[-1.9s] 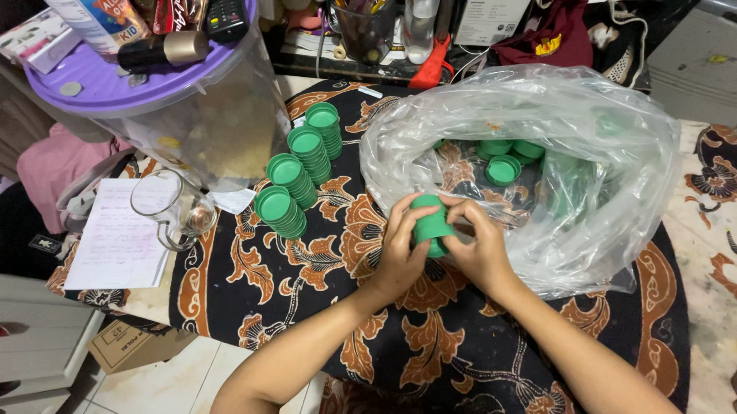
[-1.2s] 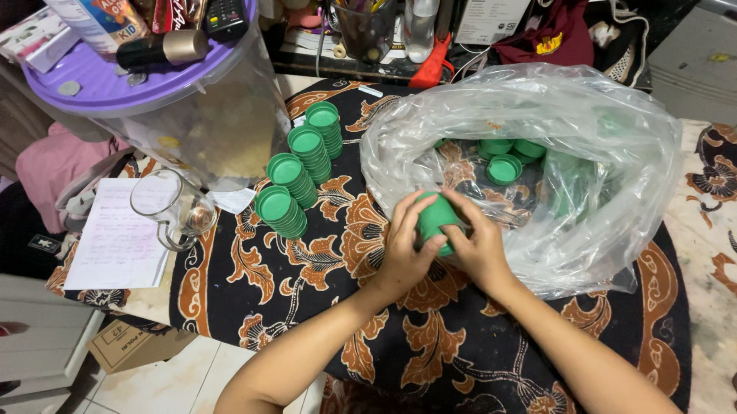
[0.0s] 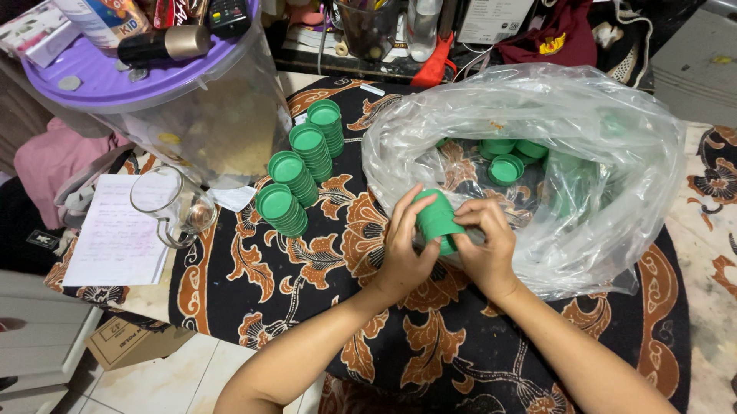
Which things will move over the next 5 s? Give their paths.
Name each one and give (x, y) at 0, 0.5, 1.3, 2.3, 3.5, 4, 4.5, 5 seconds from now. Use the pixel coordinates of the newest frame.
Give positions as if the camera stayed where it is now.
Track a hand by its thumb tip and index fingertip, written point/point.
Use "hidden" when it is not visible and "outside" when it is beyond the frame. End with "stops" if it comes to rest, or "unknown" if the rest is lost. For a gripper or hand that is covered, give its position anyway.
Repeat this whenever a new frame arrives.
stack of green plastic lids: (438, 221) (434, 220) (453, 222) (441, 229) (431, 233) (424, 226) (419, 228) (414, 225)
left hand: (433, 237)/(432, 196) (430, 239)/(435, 202) (462, 258)/(450, 197) (453, 247)/(447, 203) (442, 231)/(442, 211) (411, 206)/(426, 194) (402, 209)/(421, 200) (388, 203)/(408, 193)
right hand: (455, 229)/(460, 221) (437, 231)/(451, 184) (460, 210)/(456, 196) (466, 214)/(463, 213) (452, 223)/(444, 221) (420, 262)/(434, 199) (420, 257)/(430, 202) (408, 261)/(431, 195)

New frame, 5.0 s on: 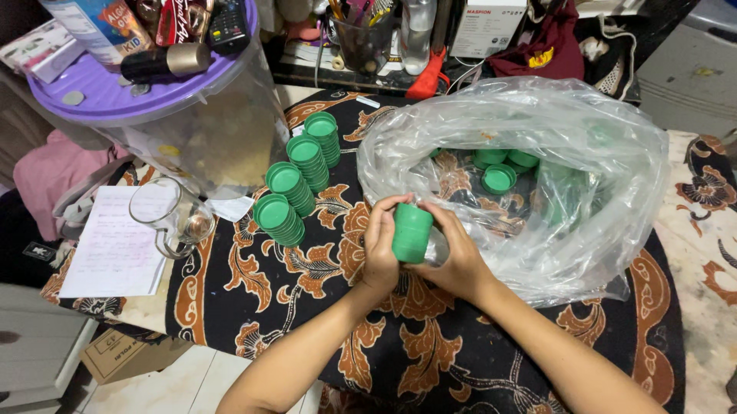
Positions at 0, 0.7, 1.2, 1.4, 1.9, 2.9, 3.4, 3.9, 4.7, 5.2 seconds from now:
stack of green plastic lids: (411, 232) (411, 235) (451, 228) (461, 243) (465, 249) (438, 235) (446, 244) stops
green plastic lid: (499, 178) (499, 178) (499, 178) (499, 178) (499, 178) (498, 175) (486, 200) (460, 225) (455, 228) hidden
left hand: (385, 211)/(405, 201) (377, 212)/(402, 209) (463, 262)/(440, 196) (466, 280)/(455, 211) (469, 283)/(460, 218) (444, 247)/(441, 200) (447, 250)/(451, 212) (460, 265)/(457, 226) (453, 257)/(460, 229) (446, 238)/(457, 214)
right hand: (406, 268)/(426, 203) (412, 265)/(423, 212) (453, 265)/(472, 194) (467, 276)/(470, 209) (470, 278)/(477, 220) (506, 200)/(502, 180) (499, 216)/(492, 209) (473, 242)/(466, 233) (465, 244)/(458, 232) (457, 240)/(451, 230)

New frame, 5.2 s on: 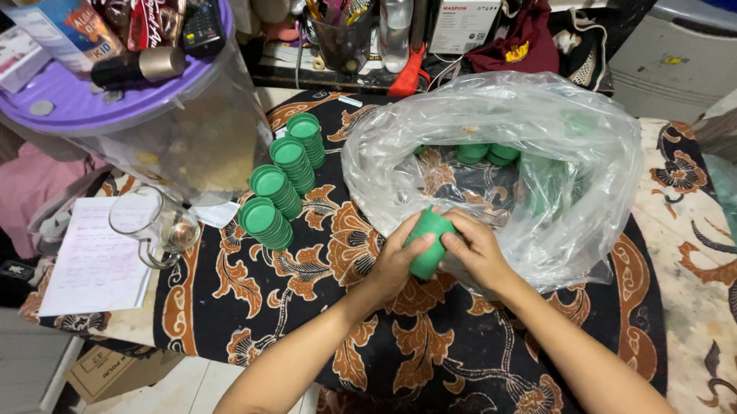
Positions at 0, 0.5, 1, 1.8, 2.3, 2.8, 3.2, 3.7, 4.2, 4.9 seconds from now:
stack of green plastic lids: (428, 243) (421, 231) (408, 236) (416, 234) (419, 240) (418, 231) (423, 233) (428, 237) stops
left hand: (429, 236)/(439, 212) (403, 217)/(416, 193) (379, 214)/(402, 203) (405, 224)/(408, 195) (405, 228)/(419, 205) (386, 214)/(402, 198) (401, 213)/(429, 214) (404, 217)/(430, 216) (407, 218)/(433, 217) (408, 220)/(432, 206)
right hand: (440, 237)/(434, 228) (415, 277)/(441, 198) (402, 277)/(427, 207) (413, 270)/(435, 199) (407, 277)/(435, 201) (410, 258)/(436, 196) (452, 228)/(449, 219) (441, 238)/(443, 231) (434, 244)/(442, 227) (423, 257)/(438, 217)

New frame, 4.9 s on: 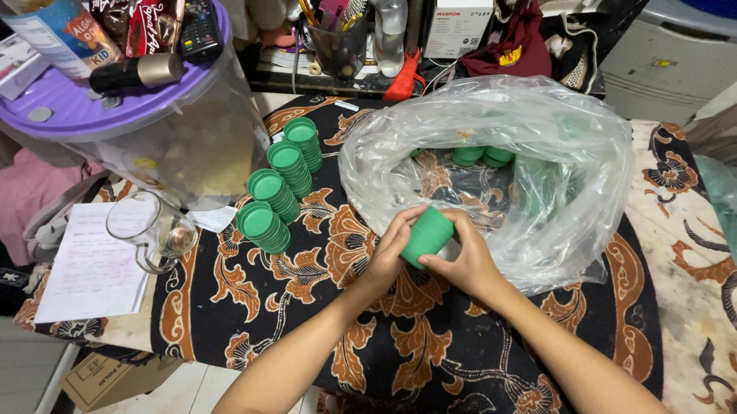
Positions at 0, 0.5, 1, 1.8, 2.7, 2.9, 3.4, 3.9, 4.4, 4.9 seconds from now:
stack of green plastic lids: (427, 237) (418, 231) (418, 238) (433, 251) (430, 252) (438, 257) (443, 279) (441, 296) (442, 271) (445, 244)
green plastic lid: (468, 155) (463, 155) (467, 162) (440, 232) (432, 239) (438, 247) hidden hidden hidden hidden
left hand: (404, 222)/(428, 208) (403, 220)/(418, 202) (425, 245)/(429, 219) (451, 274)/(439, 228) (450, 271)/(433, 231) (460, 286)/(439, 231) (450, 291)/(445, 255) (433, 303)/(433, 267) (438, 295)/(439, 249) (438, 263)/(438, 219)
right hand: (420, 259)/(434, 219) (472, 167)/(470, 153) (470, 178)/(473, 170) (454, 249)/(452, 248) (443, 260)/(440, 254) (450, 250)/(448, 241) (448, 283)/(441, 235) (443, 296)/(439, 270) (442, 298)/(460, 232) (446, 263)/(464, 207)

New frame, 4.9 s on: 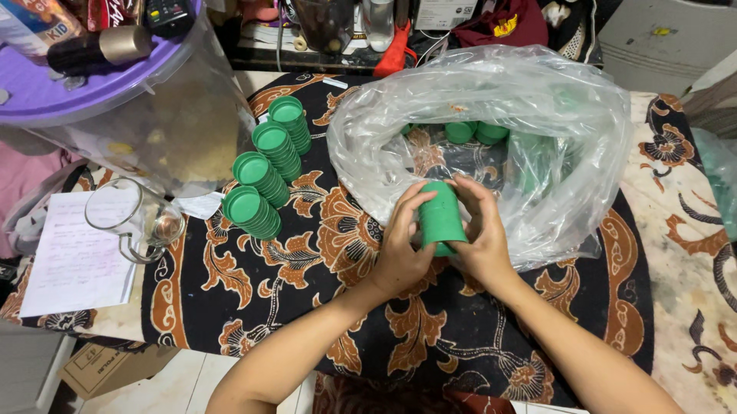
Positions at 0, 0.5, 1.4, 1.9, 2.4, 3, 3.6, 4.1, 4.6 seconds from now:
stack of green plastic lids: (440, 217) (443, 213) (418, 206) (421, 213) (423, 208) (414, 224) (421, 226) (425, 227) (428, 234)
green plastic lid: (459, 132) (459, 132) (457, 142) (428, 184) (427, 184) (414, 210) (424, 216) (427, 216) hidden
left hand: (433, 237)/(433, 191) (448, 235)/(440, 186) (430, 215)/(417, 180) (436, 225)/(422, 184) (435, 227)/(422, 186) (413, 210)/(431, 200) (415, 218)/(426, 221) (417, 224)/(428, 223) (425, 229)/(432, 226)
right hand: (440, 237)/(459, 179) (444, 221)/(463, 168) (458, 157)/(455, 146) (445, 197)/(436, 190) (442, 203)/(435, 193) (435, 220)/(426, 219) (430, 227)/(415, 205) (429, 229)/(414, 204) (430, 236)/(413, 207)

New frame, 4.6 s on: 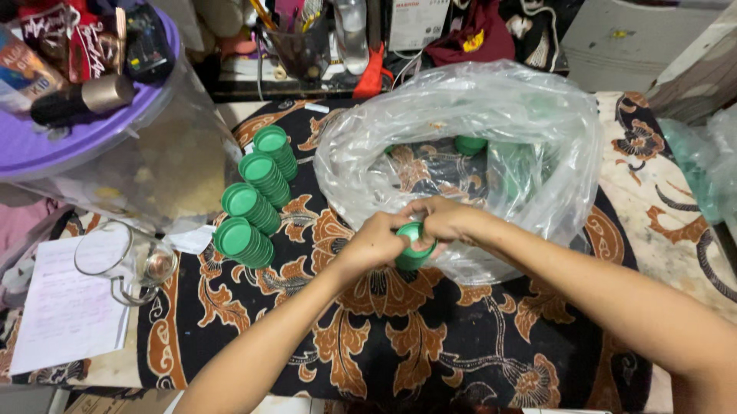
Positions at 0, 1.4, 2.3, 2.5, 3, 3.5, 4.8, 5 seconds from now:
stack of green plastic lids: (413, 245) (399, 236) (332, 173) (328, 154) (318, 144) stops
clear plastic bag of green lids: (459, 170) (459, 170) (459, 170) (459, 170) (459, 170) (459, 170) (479, 147) (465, 148)
left hand: (409, 241)/(416, 237) (380, 215)/(404, 201) (316, 249)/(281, 222) (314, 248)/(283, 223) (315, 251)/(285, 220) (317, 248)/(285, 220) (414, 154)/(394, 112) (424, 141)/(377, 111)
right hand: (416, 247)/(397, 220) (419, 221)/(408, 204) (302, 207)/(315, 164) (296, 184)/(314, 142) (289, 177)/(303, 138) (301, 188)/(305, 135) (509, 154)/(525, 100) (487, 144)/(504, 89)

